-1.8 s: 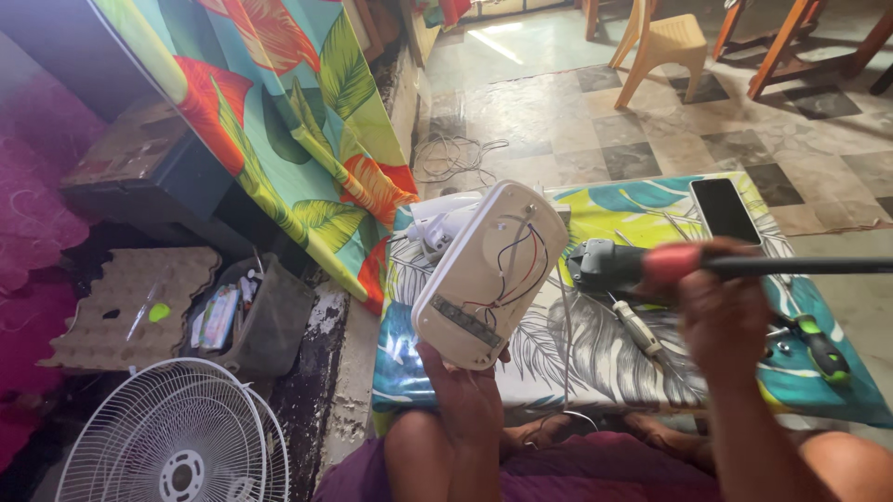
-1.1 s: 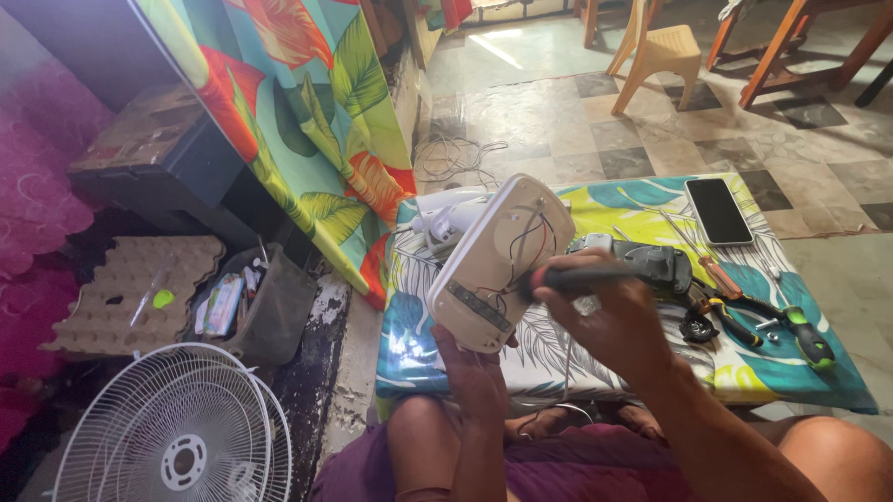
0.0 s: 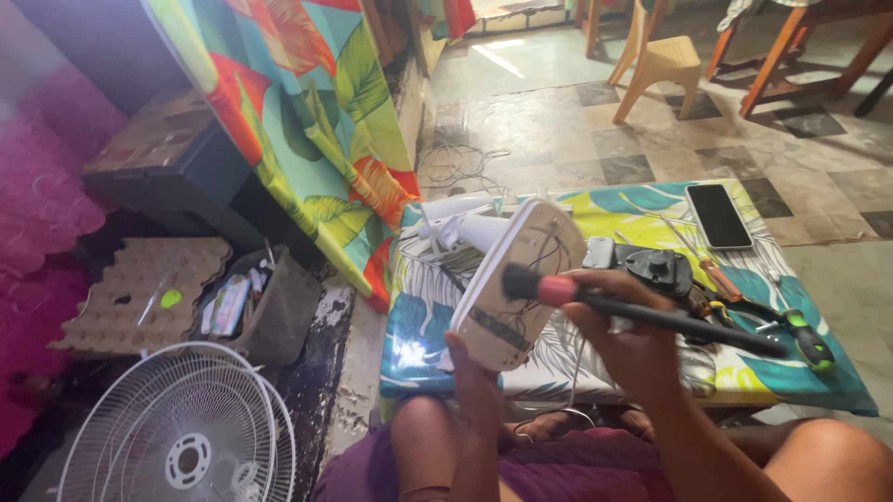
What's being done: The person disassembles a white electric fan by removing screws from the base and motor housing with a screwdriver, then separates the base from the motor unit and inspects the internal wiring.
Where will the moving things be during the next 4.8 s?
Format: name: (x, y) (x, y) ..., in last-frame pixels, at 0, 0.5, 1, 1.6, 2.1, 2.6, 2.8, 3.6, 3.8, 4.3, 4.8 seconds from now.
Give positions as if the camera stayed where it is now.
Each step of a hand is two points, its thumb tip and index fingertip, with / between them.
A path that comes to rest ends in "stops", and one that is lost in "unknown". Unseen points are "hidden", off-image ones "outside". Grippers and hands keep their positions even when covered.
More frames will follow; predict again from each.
black brush with red collar: (635, 311) (660, 280) (677, 311) (682, 311) (677, 335) (671, 336) (653, 340) (620, 361) (611, 343) stops
right hand: (566, 313)/(574, 279) (608, 260)/(620, 234) (616, 284)/(621, 264) (617, 292)/(626, 264) (628, 313)/(627, 297) (638, 316)/(623, 307) (616, 328)/(610, 307) (584, 339)/(592, 320) (577, 332)/(586, 316) stops

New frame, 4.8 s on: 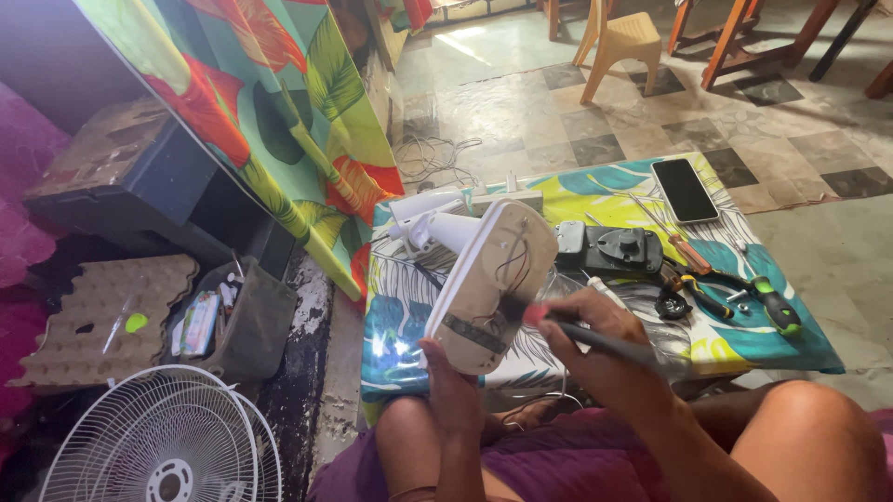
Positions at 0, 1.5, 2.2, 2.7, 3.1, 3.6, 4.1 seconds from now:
white electric fan body: (480, 273) (474, 284) (494, 263) (488, 269) (490, 273) (491, 235) (520, 237)
black brush with red collar: (579, 335) (674, 228) (665, 225) stops
left hand: (421, 346)/(450, 319) (425, 379)/(440, 352) (459, 353)/(510, 338) (462, 285)/(483, 286) (442, 244)/(465, 245) (444, 198)/(460, 192) (501, 216)/(499, 192)
right hand: (545, 325)/(553, 302) (672, 219)/(686, 210) (597, 207)/(613, 190) (515, 280)/(503, 265) (527, 289)/(508, 274) (543, 287)/(517, 247) (538, 287)/(530, 235)

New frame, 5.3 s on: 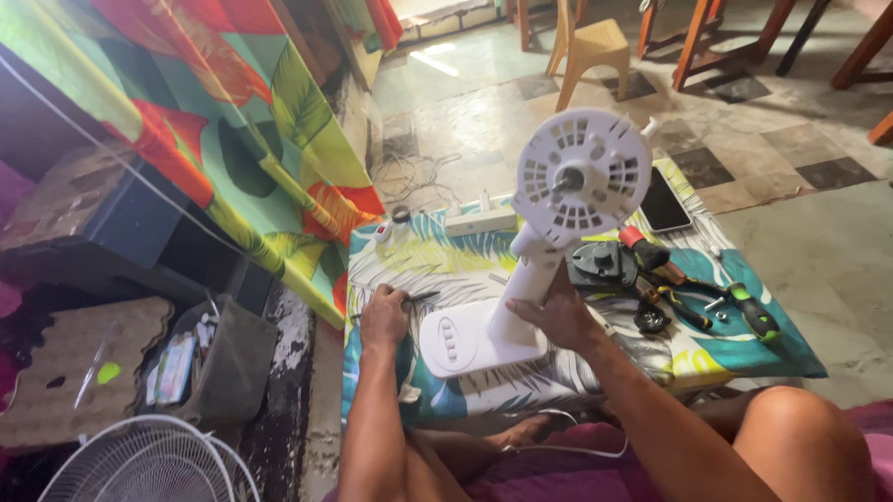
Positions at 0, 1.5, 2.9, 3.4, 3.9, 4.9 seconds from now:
white electric fan body: (536, 268) (500, 234) (479, 255) (490, 245) (485, 252) (480, 254)
thin black strip: (412, 300) (382, 301) stops
left hand: (409, 305)/(407, 296) (492, 241)/(476, 218) (479, 307)/(452, 249) (489, 281)/(488, 242) (476, 304)/(438, 255) (500, 287)/(441, 251)
right hand: (511, 304)/(538, 247) (534, 223)/(550, 122) (540, 272)/(558, 144) (548, 255)/(567, 133) (539, 267)/(567, 146) (521, 291)/(570, 175)

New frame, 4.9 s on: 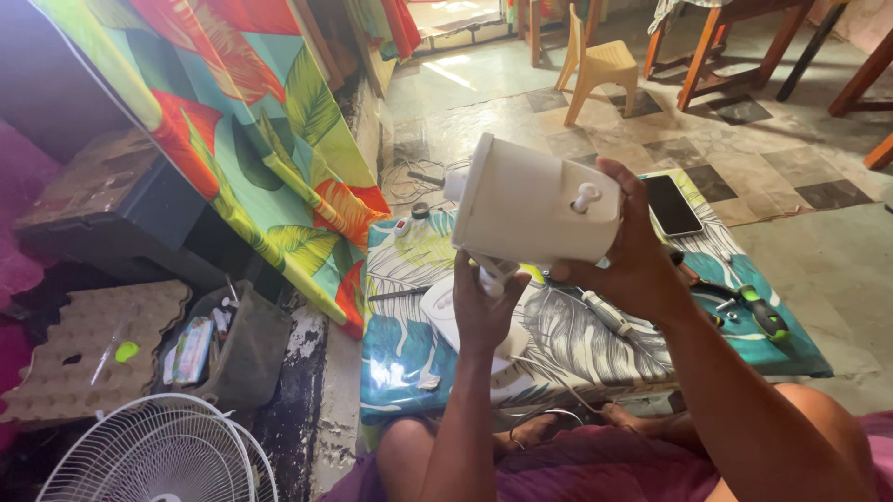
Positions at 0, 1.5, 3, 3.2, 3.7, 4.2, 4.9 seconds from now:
white electric fan body: (513, 240) (447, 277) (449, 287) (467, 262) (513, 222) (511, 212) (510, 203)
left hand: (528, 274)/(472, 239) (402, 251)/(464, 216) (492, 296)/(467, 278) (495, 277)/(466, 267) (532, 233)/(479, 214) (537, 220)/(491, 216) (541, 211)/(492, 213)
right hand: (555, 273)/(605, 166) (525, 366)/(519, 319) (473, 346)/(464, 315) (476, 346)/(471, 313) (566, 270)/(550, 248) (530, 295)/(534, 268) (529, 281)/(538, 255)

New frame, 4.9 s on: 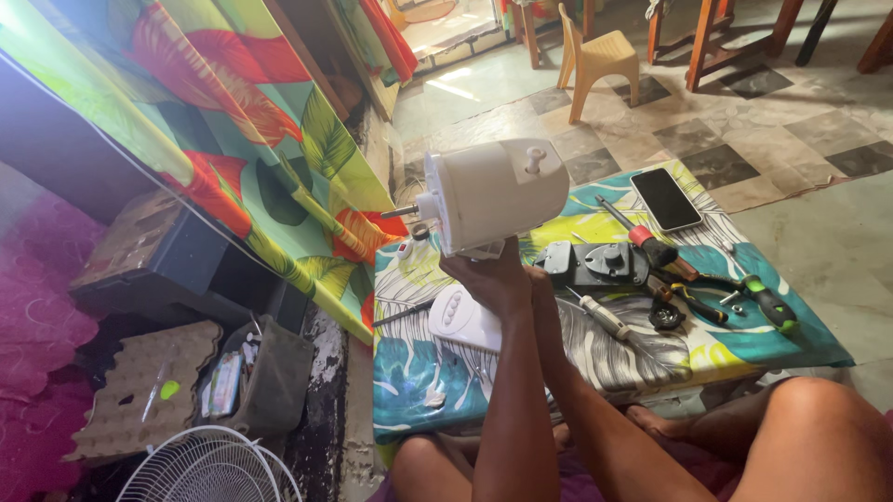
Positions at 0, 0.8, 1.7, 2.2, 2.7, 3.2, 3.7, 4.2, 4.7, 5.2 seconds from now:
white electric fan body: (481, 226) (482, 237) (449, 209) (442, 244) (481, 283) (478, 264) (514, 365) (538, 375) (515, 366) (550, 371)
left hand: (513, 231)/(466, 237) (508, 252)/(488, 240) (483, 214)/(418, 208) (451, 250)/(436, 253) (456, 283)/(451, 263) (435, 269)/(438, 241) (467, 351)/(491, 338) (495, 369)/(513, 356) (489, 365)/(521, 345) (532, 373)/(547, 351)
right hand: (509, 301)/(516, 274) (502, 290)/(499, 272) (478, 418)/(470, 408) (490, 340)/(491, 329) (519, 322)/(518, 317) (500, 292)/(500, 283) (543, 389)/(543, 388) (564, 395)/(565, 397) (545, 385)/(545, 385) (579, 382)/(578, 387)

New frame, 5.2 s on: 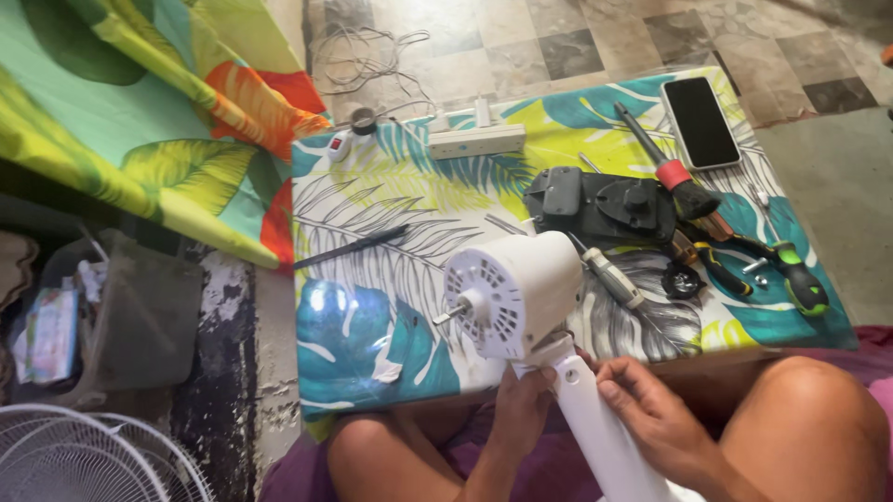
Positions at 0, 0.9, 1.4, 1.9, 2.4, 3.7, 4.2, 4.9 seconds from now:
white electric fan body: (564, 365) (546, 374) (548, 371) (554, 371) (535, 373) (546, 382) (563, 382) (565, 386)
left hand: (548, 374)/(561, 339) (519, 367)/(559, 342) (536, 366)/(560, 341) (516, 352)/(527, 332) (508, 348)/(539, 332) (533, 354)/(545, 345) (553, 358)/(560, 342) (553, 362)/(562, 347)
right hand: (600, 384)/(595, 387) (597, 405)/(596, 409) (586, 398)/(590, 401) (595, 396)/(591, 394) (665, 453)/(650, 449) (667, 444)/(653, 433) (569, 406)/(566, 393) (591, 424)/(576, 409)

